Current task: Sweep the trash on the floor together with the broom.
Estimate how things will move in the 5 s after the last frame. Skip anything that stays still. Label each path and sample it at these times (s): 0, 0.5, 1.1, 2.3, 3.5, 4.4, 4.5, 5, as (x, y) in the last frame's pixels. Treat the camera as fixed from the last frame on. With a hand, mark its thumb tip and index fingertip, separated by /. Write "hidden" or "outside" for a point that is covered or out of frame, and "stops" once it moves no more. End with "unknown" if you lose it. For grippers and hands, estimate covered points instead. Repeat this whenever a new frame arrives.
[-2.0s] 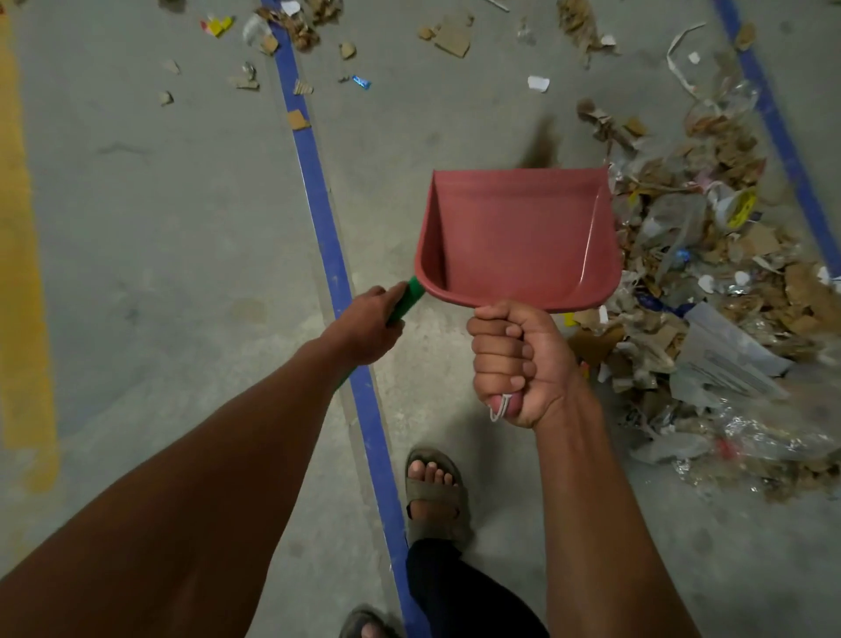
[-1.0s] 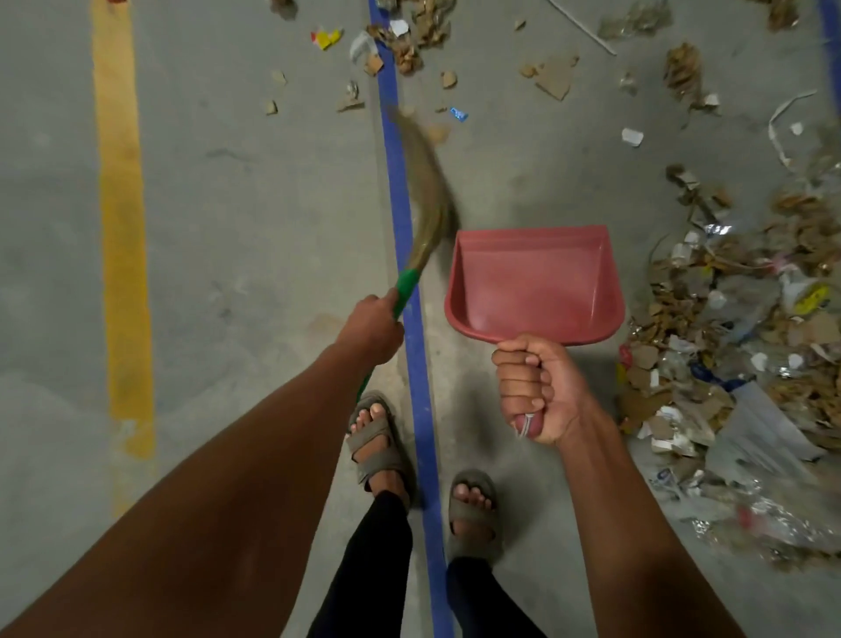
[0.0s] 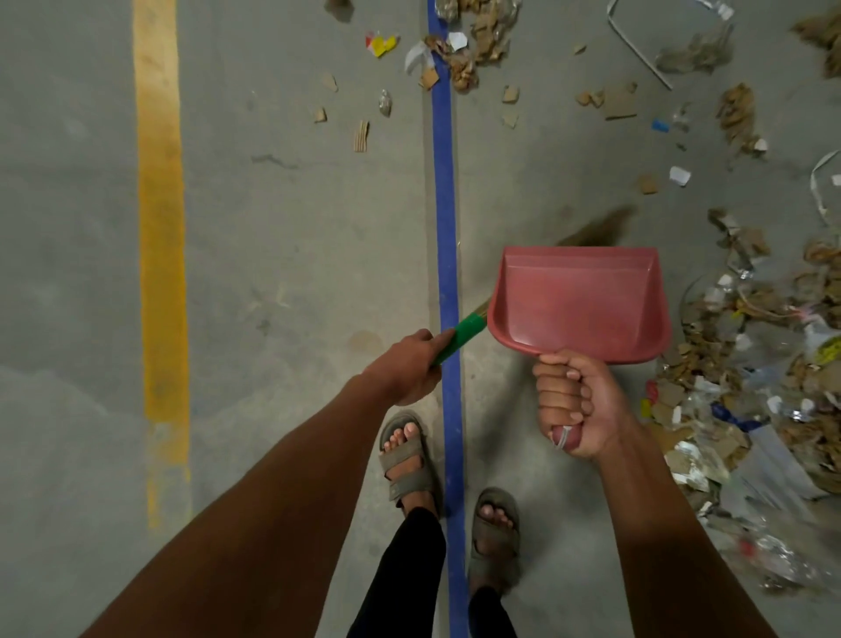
grass broom with green handle: (469, 328) (271, 238) (323, 215) (276, 76) outside outside outside outside
red plastic dustpan: (578, 308) (502, 232) (428, 168) outside outside outside outside outside
left hand: (437, 364)/(450, 323) (293, 271)/(279, 264) (306, 269)/(303, 226) (256, 135)/(252, 87) outside outside outside outside
right hand: (537, 362)/(569, 374) (467, 297)/(501, 308) (400, 248)/(434, 252) (341, 60)/(373, 59) outside outside outside outside

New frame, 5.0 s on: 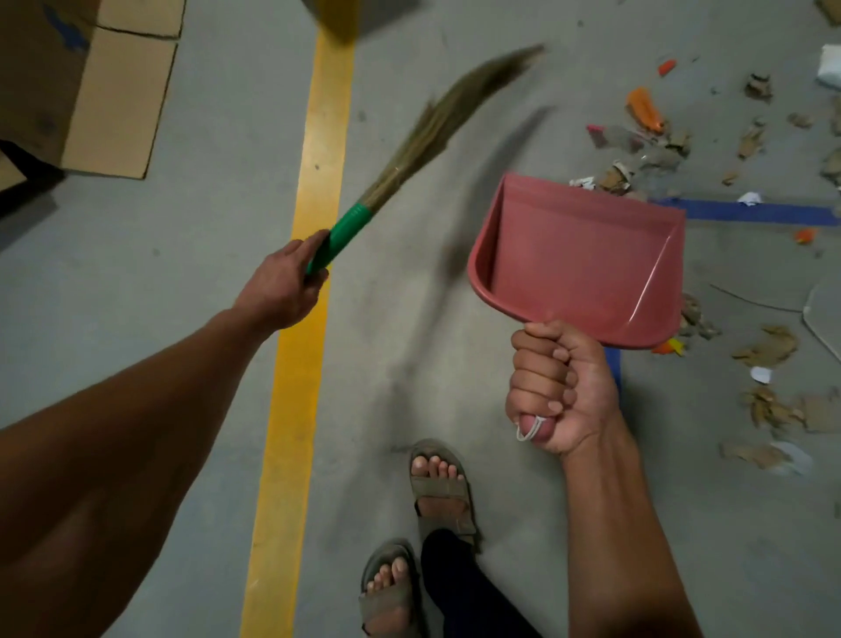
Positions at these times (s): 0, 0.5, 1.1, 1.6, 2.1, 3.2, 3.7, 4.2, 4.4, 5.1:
grass broom with green handle: (352, 224) (455, 308) (301, 358) (397, 370) (581, 450) (830, 606) outside outside outside outside
red plastic dustpan: (581, 266) (632, 315) (595, 379) (756, 531) outside outside outside outside outside outside
cardboard and paper scraps: (762, 349) (762, 349) (762, 349) (762, 349) (792, 425) outside outside outside outside outside
left hand: (322, 271)/(322, 228) (414, 338)/(424, 304) (299, 405)/(289, 376) (372, 424)/(372, 382) (550, 485)/(560, 443) outside/(800, 587) outside outside outside outside
right hand: (518, 335)/(552, 356) (557, 378)/(595, 405) (529, 447)/(568, 473) (642, 582)/(690, 633) outside outside outside outside outside outside

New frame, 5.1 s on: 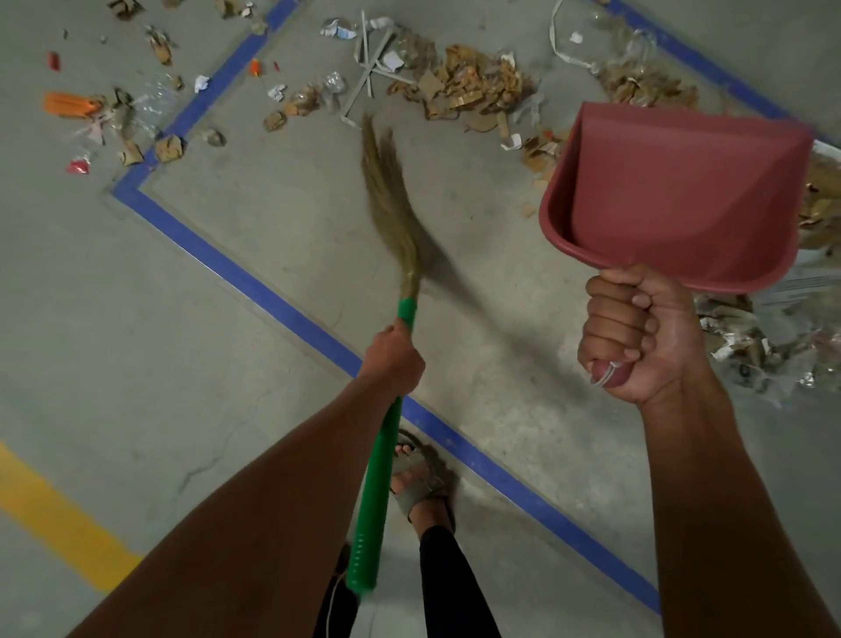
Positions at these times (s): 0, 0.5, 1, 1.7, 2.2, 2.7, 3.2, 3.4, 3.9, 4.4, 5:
grass broom with green handle: (406, 313) (487, 282) (328, 293) (142, 275) outside outside (63, 218) (75, 212) outside (126, 219) outside
red plastic dustpan: (677, 201) (680, 215) (554, 190) (182, 178) outside outside (21, 74) (21, 77) (39, 97) (49, 82) outside
orange wrapper: (71, 104) (71, 104) (71, 104) (71, 104) (71, 104) (71, 104) (124, 80) hidden hidden hidden hidden
left hand: (403, 349)/(399, 328) (465, 328)/(470, 287) (337, 333)/(327, 309) (159, 330)/(142, 293) outside outside (61, 257)/(60, 228) (67, 257)/(64, 217) (5, 273)/outside (118, 262)/(117, 225) outside
right hand: (598, 278)/(637, 300) (603, 288)/(643, 310) (495, 275)/(533, 291) (175, 290)/(219, 297) outside outside (36, 154)/(58, 153) (37, 159)/(63, 160) (56, 183)/(74, 183) (65, 165)/(76, 165) outside

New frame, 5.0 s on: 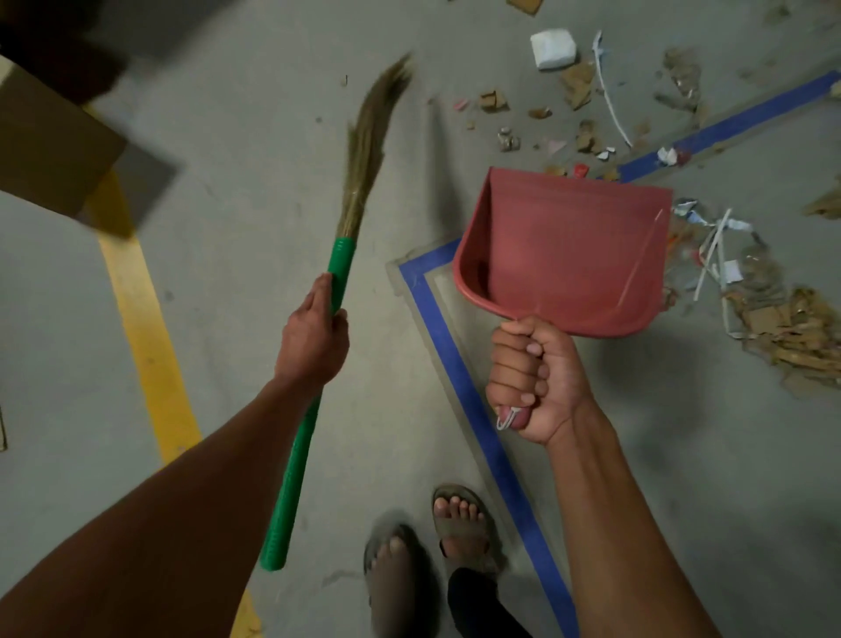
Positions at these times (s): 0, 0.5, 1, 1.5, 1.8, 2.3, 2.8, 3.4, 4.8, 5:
grass broom with green handle: (340, 260) (280, 190) (395, 169) (363, 12) (381, 15) (506, 51) (497, 0) (621, 95) (478, 94) (459, 155)
red plastic dustpan: (566, 255) (525, 136) (500, 77) (535, 0) outside outside outside (767, 17) outside outside
small white container: (553, 49) (553, 49) (553, 49) (553, 49) (553, 49) (631, 81) (742, 164) outside stops
square cardboard piece: (524, 5) (524, 5) (524, 5) (524, 5) (524, 5) outside (816, 113) stops
left hand: (339, 312)/(328, 274) (292, 221)/(283, 213) (359, 194)/(379, 166) (346, 56)/(348, 21) (381, 43)/(374, 40) (472, 69)/(493, 47) (475, 37)/(482, 12) (604, 98)/(646, 79) (453, 134)/(459, 99) (442, 183)/(445, 167)
right hand: (502, 331)/(533, 348) (471, 220)/(501, 234) (446, 143)/(472, 157) (471, 61)/(495, 86) (503, 30)/(525, 50) (558, 24)/(577, 38) (597, 33)/(615, 50) (665, 67)/(682, 79) (719, 127)/(748, 145) (721, 161)/(758, 179)

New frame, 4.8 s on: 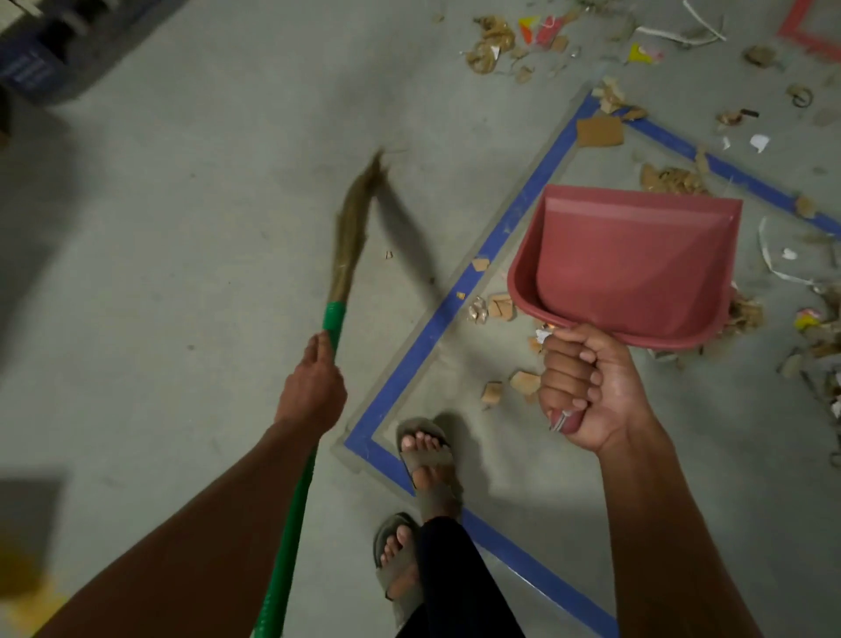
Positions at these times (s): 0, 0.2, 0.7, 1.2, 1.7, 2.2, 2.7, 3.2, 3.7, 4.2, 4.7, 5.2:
grass broom with green handle: (334, 320) (347, 375) (576, 379) (550, 387) (701, 394) (616, 425) (642, 548) (627, 616) (690, 562) outside outside (754, 528)
red plastic dustpan: (627, 270) (645, 290) (788, 371) outside outside outside outside outside outside outside outside outside
cardboard and paper scraps: (742, 316) (742, 316) (742, 316) (742, 316) (742, 316) (742, 316) (742, 316) (742, 316) (742, 316) outside outside outside
orange wrapper: hidden hidden (572, 299) outside stops
left hand: (331, 369)/(319, 331) (346, 415)/(339, 388) (553, 427)/(557, 382) (559, 437)/(537, 397) (676, 435)/(676, 394) (616, 480)/(600, 432) (650, 594)/(626, 551) outside/(611, 626) (707, 607)/(682, 576) (818, 574)/(834, 532) (818, 599)/(826, 551) (758, 567)/(743, 541)
right hand: (556, 335)/(588, 356) (573, 357)/(611, 376) (713, 429)/(758, 452) outside outside outside outside outside outside outside outside outside

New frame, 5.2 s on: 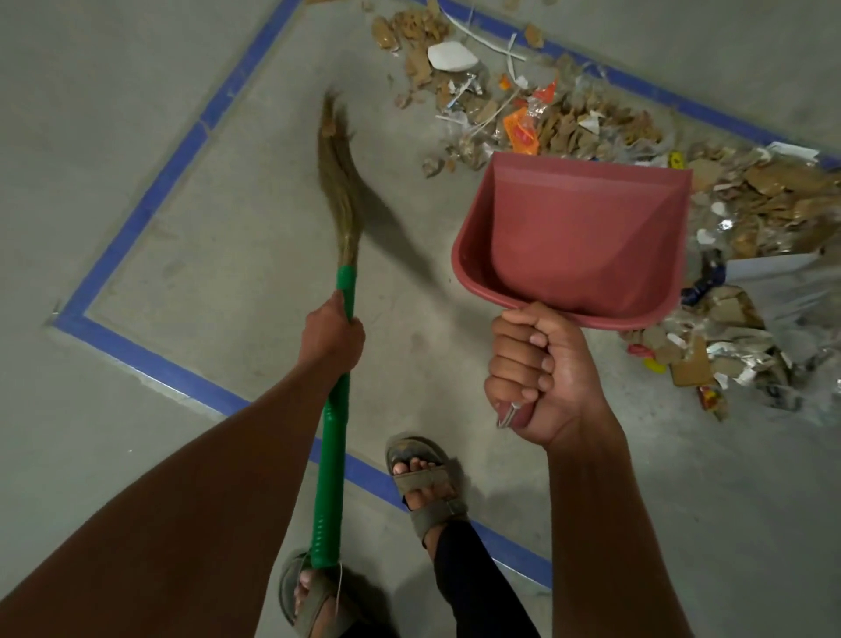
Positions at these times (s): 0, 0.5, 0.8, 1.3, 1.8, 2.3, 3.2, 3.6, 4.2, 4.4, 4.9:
grass broom with green handle: (346, 283) (497, 269) (421, 245) (307, 254) (452, 206) (371, 174) (435, 176) (313, 176) (404, 205) (374, 165) (137, 73)
red plastic dustpan: (574, 242) (642, 256) (599, 237) (526, 205) (564, 198) (539, 174) (534, 151) (501, 134) (486, 75) (497, 2) outside
cardboard and paper scraps: (729, 230) (712, 167) (736, 201) (736, 201) (675, 157) (664, 145) (685, 193) (667, 204) stops
left hand: (349, 319)/(346, 302) (463, 313)/(483, 270) (400, 291)/(399, 254) (307, 270)/(303, 267) (434, 233)/(438, 209) (356, 219)/(350, 184) (412, 216)/(419, 180) (314, 213)/(301, 185) (383, 232)/(394, 193) (354, 215)/(351, 165) (158, 117)/(137, 103)
right hand: (502, 318)/(539, 339) (559, 323)/(593, 347) (522, 311)/(556, 333) (467, 283)/(499, 298) (504, 270)/(535, 288) (479, 252)/(510, 264) (478, 227)/(508, 242) (447, 220)/(477, 229) (437, 177)/(470, 183) (439, 121)/(477, 127) outside

